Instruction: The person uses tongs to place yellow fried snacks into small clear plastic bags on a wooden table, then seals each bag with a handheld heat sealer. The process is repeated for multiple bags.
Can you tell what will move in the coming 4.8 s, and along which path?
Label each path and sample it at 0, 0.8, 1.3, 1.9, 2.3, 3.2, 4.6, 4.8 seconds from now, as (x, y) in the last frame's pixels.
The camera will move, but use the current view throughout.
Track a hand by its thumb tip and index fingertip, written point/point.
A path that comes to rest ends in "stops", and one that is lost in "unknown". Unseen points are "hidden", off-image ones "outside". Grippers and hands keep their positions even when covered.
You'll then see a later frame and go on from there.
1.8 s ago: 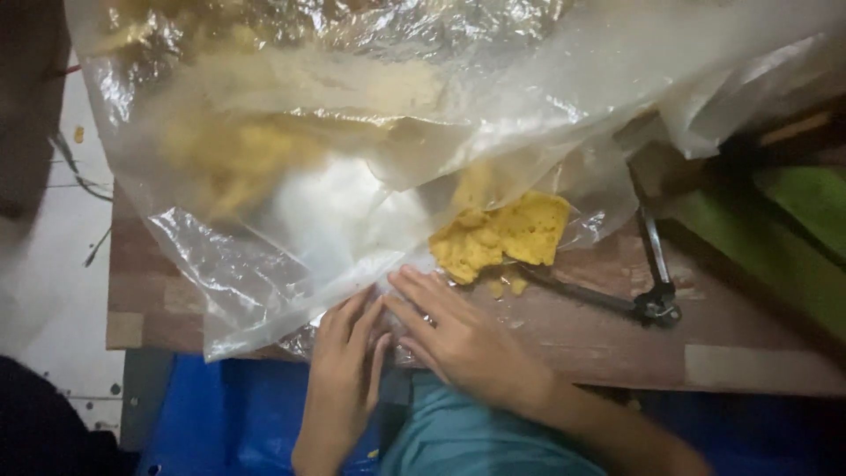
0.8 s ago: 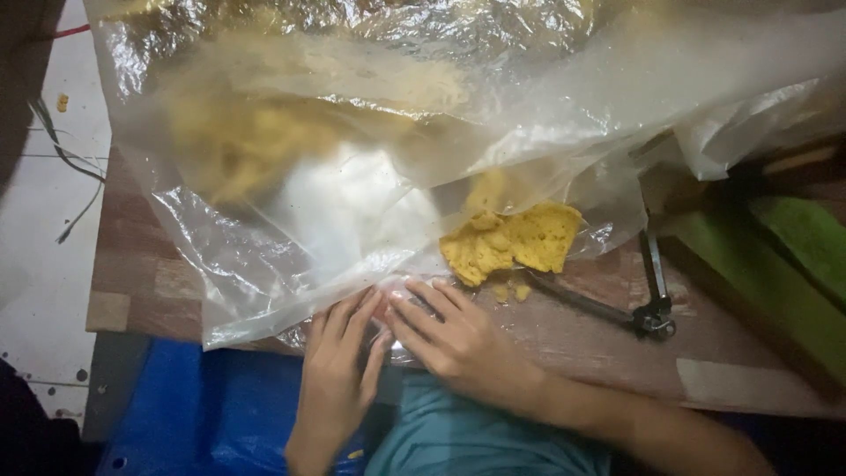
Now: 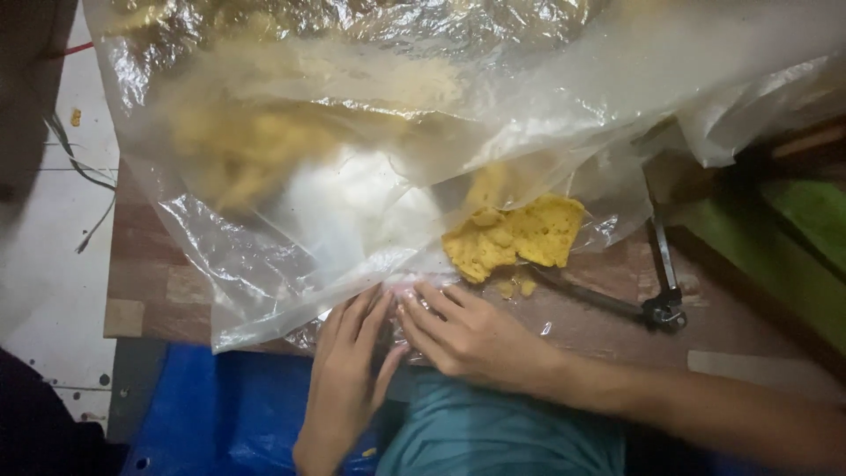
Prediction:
small clear plastic bag: (397, 307) (388, 312) (387, 310) (395, 306) (429, 316) (517, 341) (521, 339) (526, 345)
left hand: (405, 342)/(391, 292) (392, 344)/(374, 335) (407, 358)/(404, 338) (416, 342)/(402, 310) (396, 344)/(388, 308) (542, 379)/(528, 298) (513, 325)/(509, 330) (527, 325)/(519, 328)
right hand: (415, 330)/(401, 308) (423, 300)/(431, 311) (420, 312)/(410, 303) (428, 315)/(413, 301) (566, 343)/(526, 324) (551, 329)/(561, 313) (569, 326)/(583, 329) (556, 373)/(550, 351)

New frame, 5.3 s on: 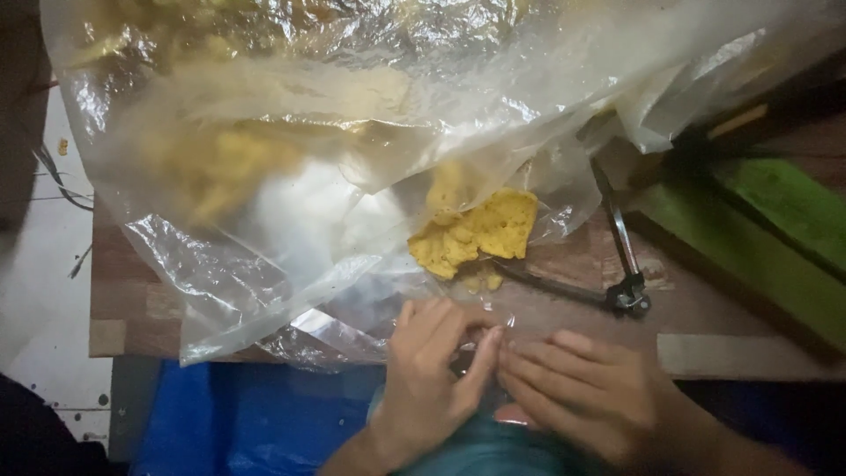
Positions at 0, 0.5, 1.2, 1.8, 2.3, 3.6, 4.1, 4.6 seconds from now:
small clear plastic bag: (486, 346) (487, 346) (482, 344) (482, 346) (482, 346) (477, 335) (482, 330) (483, 325)
left hand: (497, 329)/(492, 333) (485, 323)/(471, 334) (472, 322)/(465, 325) (469, 321)/(464, 324) (472, 323)/(460, 328) (466, 314)/(460, 315) (467, 310)/(463, 313) (468, 307)/(466, 310)
right hand: (500, 415)/(503, 384) (610, 437)/(585, 427) (647, 470)/(579, 367) (604, 415)/(558, 391) (648, 350)/(525, 456) (581, 332)/(551, 320) (515, 354)/(518, 337) (496, 362)/(506, 325)

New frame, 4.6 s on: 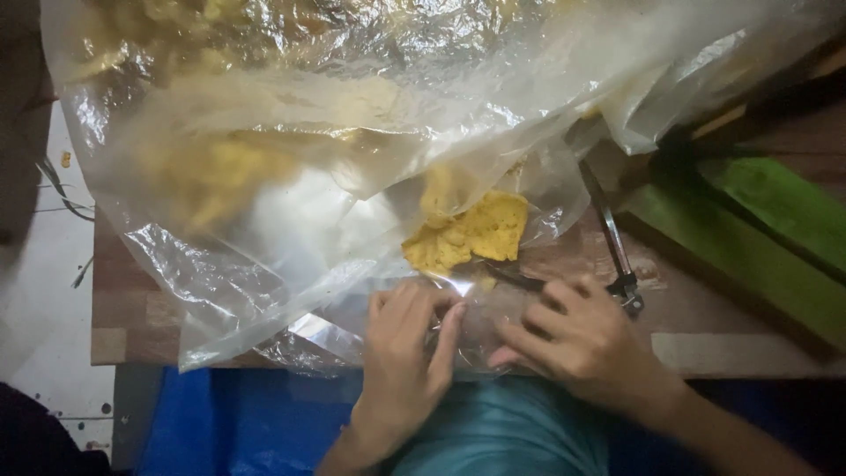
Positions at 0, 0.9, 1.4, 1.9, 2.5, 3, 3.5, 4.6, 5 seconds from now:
small clear plastic bag: (473, 325) (473, 332) (474, 340) (478, 343) (480, 363) (450, 345) (436, 320) (421, 316) (419, 312)
metal tongs: (582, 258) (582, 258) (582, 258) (582, 258) (582, 258) (582, 258) (571, 266) (585, 265) (559, 255)
left hand: (458, 307)/(456, 310) (454, 304)/(451, 306) (474, 310)/(469, 315) (501, 430)/(489, 291) (512, 406)/(516, 322) (495, 364)/(466, 302) (466, 325)/(431, 259) (459, 323)/(426, 262) (457, 319)/(425, 262)
right hand: (488, 362)/(496, 325) (523, 335)/(511, 320) (502, 402)/(476, 383) (506, 386)/(458, 360) (518, 413)/(464, 403) (605, 348)/(605, 314) (533, 298)/(580, 273) (626, 293)/(641, 293) (590, 274)/(614, 268)

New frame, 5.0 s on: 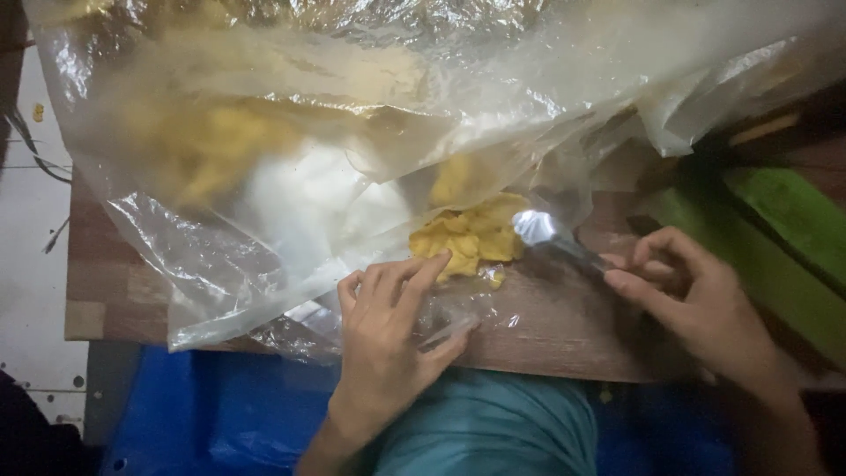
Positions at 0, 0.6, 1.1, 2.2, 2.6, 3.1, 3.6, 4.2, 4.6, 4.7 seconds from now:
small clear plastic bag: (436, 309) (440, 303) (445, 298) (483, 321) (451, 292) (412, 299) (419, 296) (433, 293) (445, 298) (472, 314)
metal tongs: (582, 257) (591, 270) (601, 285) (570, 335) (566, 314) (596, 260) (539, 227) (642, 316) (640, 333) (621, 335)
flat yellow fried snack: (502, 227) (525, 243) (526, 256) (430, 292) (380, 285) (343, 292) (360, 283) hidden hidden hidden
curled yellow fried snack: (455, 180) (455, 180) (455, 180) (455, 180) (455, 180) (455, 180) (455, 180) (557, 279) (540, 306) (519, 315)
left hand: (474, 318)/(447, 257) (479, 316)/(444, 245) (487, 315)/(448, 240) (526, 337)/(520, 290) (526, 378)/(494, 275) (450, 325)/(427, 249) (408, 323)/(395, 256) (456, 303)/(413, 243) (459, 312)/(419, 246) (467, 322)/(439, 255)
right hand: (610, 278)/(637, 274) (628, 294)/(660, 290) (642, 316)/(675, 307) (597, 363)/(639, 356) (593, 342)/(636, 343) (607, 305)/(649, 272) (522, 255)/(551, 235) (692, 358)/(730, 331) (682, 361)/(718, 335) (663, 368)/(698, 336)

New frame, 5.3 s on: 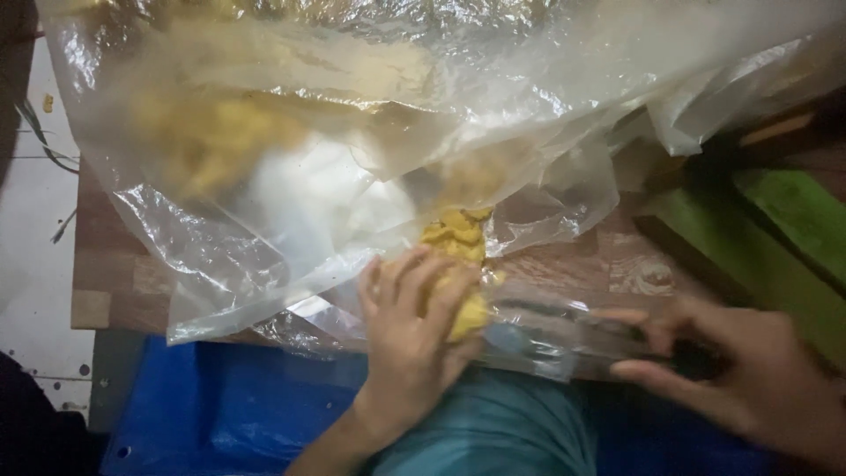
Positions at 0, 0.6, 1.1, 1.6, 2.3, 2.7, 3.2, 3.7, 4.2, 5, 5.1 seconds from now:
small clear plastic bag: (482, 320) (452, 295) (435, 189) (418, 253) (409, 271) (419, 294) (420, 295) (440, 304) (436, 297) (428, 293) (423, 289)
metal tongs: (582, 337) (602, 214) (548, 136) (496, 182) (622, 285) (618, 300) (627, 318) (594, 328) (595, 335) stops
flat yellow fried snack: hidden hidden hidden hidden (347, 246) (350, 274) (345, 271) (369, 276) (364, 272) (353, 266) (347, 265)
curled yellow fried snack: (460, 307) (410, 276) (416, 155) (384, 239) (385, 260) (389, 295) (382, 294) (407, 306) (401, 297) (395, 287) (390, 285)
round yellow fried snack: hidden hidden hidden hidden (553, 258) (550, 277) (553, 296) (529, 319) (531, 331) (535, 338) (536, 340)
left hand: (484, 324)/(473, 270) (456, 299)/(452, 275) (426, 209)/(411, 196) (433, 271)/(402, 190) (435, 280)/(388, 206) (426, 325)/(396, 233) (431, 317)/(374, 238) (453, 316)/(405, 248) (444, 293)/(404, 244) (436, 282)/(385, 234) (435, 278)/(379, 232)
right hand: (623, 383)/(665, 366) (612, 253)/(660, 239) (534, 175)/(577, 142) (499, 214)/(517, 191) (665, 311)/(690, 310) (655, 325)/(680, 323) (664, 337)/(690, 330) (635, 343)/(665, 335) (637, 344)/(676, 338) (645, 347)/(684, 336) (647, 347)/(688, 337)

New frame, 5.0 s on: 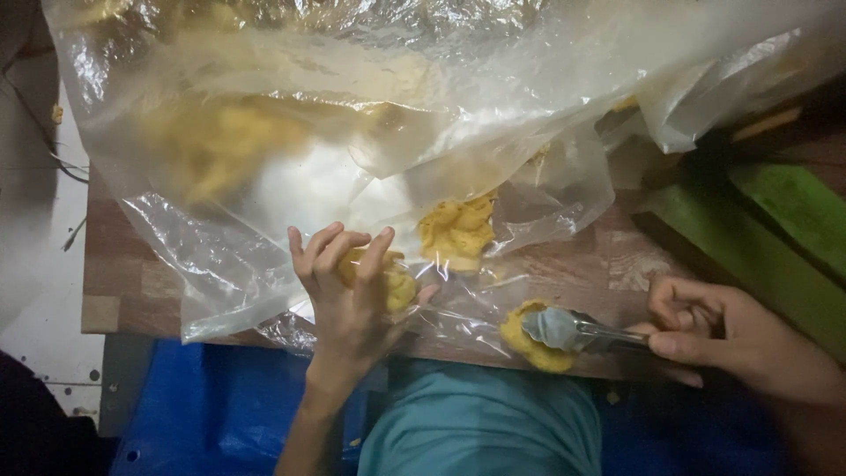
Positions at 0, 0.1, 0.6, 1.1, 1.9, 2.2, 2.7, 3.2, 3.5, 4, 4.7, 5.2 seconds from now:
small clear plastic bag: (431, 294) (426, 290) (432, 297) (484, 315) (487, 313) (480, 313) (417, 298) (335, 324) (452, 379) (480, 384) (491, 372) (495, 373)
metal tongs: (598, 336) (602, 336) (596, 331) (549, 319) (554, 330) (587, 331) (647, 271) (540, 219) (508, 212) (546, 196) (654, 292) (652, 336)
round yellow fried snack: (538, 337) (540, 340) (532, 332) (490, 328) (450, 302) (460, 311) (394, 304) (348, 345) (455, 389) (486, 397) (493, 387) (481, 392)
yellow fried snack piece: hidden hidden hidden hidden hidden hidden hidden (460, 176) (453, 176) (459, 182) (584, 269) (571, 312)
left hand: (438, 283)/(388, 237) (438, 279)/(382, 234) (443, 287)/(384, 238) (525, 346)/(498, 278) (518, 331)/(493, 279) (468, 310)/(463, 274) (396, 309)/(411, 258) (305, 333)/(359, 277) (437, 357)/(445, 323) (502, 435)/(496, 364) (510, 420)/(506, 355) (501, 426)/(521, 324)
right hand: (648, 344)/(687, 333) (650, 345)/(691, 334) (642, 339)/(686, 330) (595, 334)/(646, 329) (588, 345)/(642, 340) (645, 354)/(705, 350) (694, 315)/(746, 320) (578, 236)/(619, 245) (524, 221)/(565, 224) (573, 219)/(609, 230) (719, 324)/(778, 335) (723, 379)/(780, 389)

